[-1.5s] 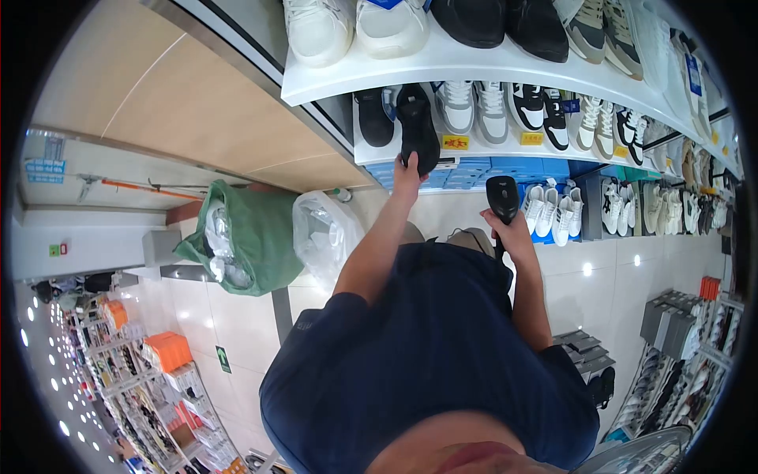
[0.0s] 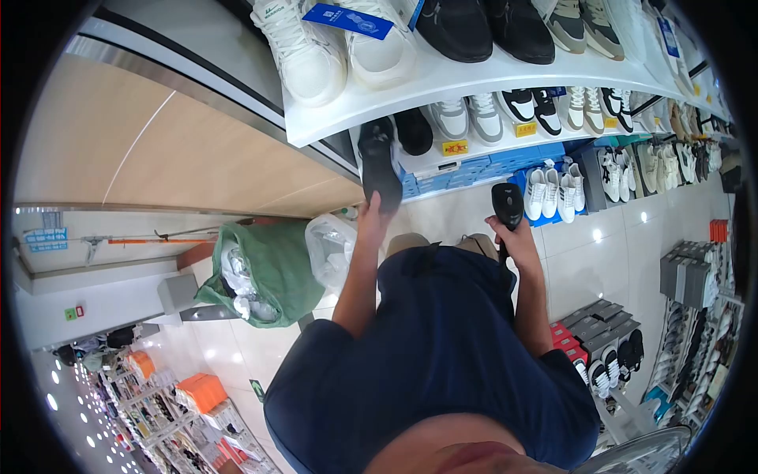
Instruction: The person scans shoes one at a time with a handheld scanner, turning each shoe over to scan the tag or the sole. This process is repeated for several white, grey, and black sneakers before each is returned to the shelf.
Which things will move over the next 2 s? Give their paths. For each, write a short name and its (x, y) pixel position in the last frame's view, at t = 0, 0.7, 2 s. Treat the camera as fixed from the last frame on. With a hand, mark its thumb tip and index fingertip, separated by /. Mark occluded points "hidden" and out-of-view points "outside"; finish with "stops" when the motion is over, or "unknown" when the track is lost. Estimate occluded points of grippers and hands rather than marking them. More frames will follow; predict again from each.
black handheld barcode scanner: (507, 206) (581, 214) (617, 234)
black sneaker: (379, 164) (522, 240) (558, 254)
left hand: (375, 193)/(378, 187) (462, 258)/(472, 248) (481, 240)/(495, 229)
right hand: (491, 221)/(493, 223) (561, 256)/(553, 191) (586, 274)/(589, 199)

